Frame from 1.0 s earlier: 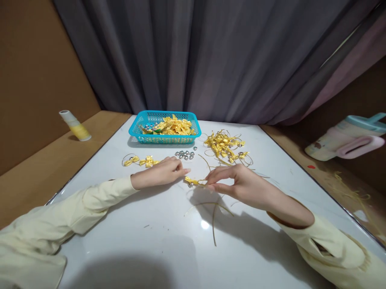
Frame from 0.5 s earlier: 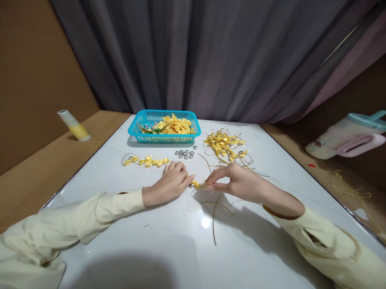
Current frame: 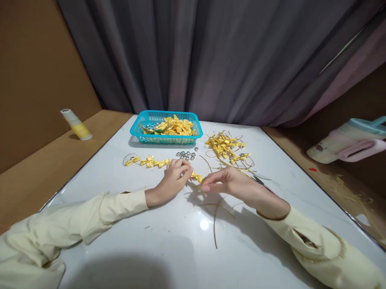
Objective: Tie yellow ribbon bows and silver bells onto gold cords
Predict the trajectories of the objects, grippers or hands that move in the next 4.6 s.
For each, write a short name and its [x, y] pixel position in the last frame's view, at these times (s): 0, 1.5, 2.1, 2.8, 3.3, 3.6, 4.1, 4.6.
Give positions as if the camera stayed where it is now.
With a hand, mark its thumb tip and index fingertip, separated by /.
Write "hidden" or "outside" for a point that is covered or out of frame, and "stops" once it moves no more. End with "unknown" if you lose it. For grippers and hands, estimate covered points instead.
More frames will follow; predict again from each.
yellow ribbon bow on gold cord: [197, 177] [196, 184] stops
left hand: [192, 168]/[190, 180] [197, 176]/[193, 185] [194, 180]/[190, 185] stops

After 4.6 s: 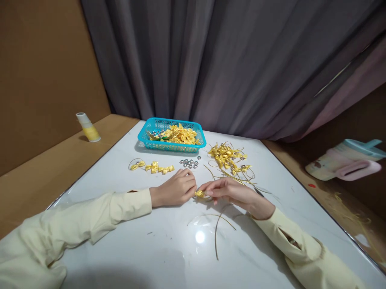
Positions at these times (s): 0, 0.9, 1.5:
left hand: [196, 187]/[192, 193] [210, 204]/[210, 192] [208, 199]/[208, 199]
right hand: [207, 194]/[204, 196] [213, 194]/[211, 197] [214, 200]/[212, 205]

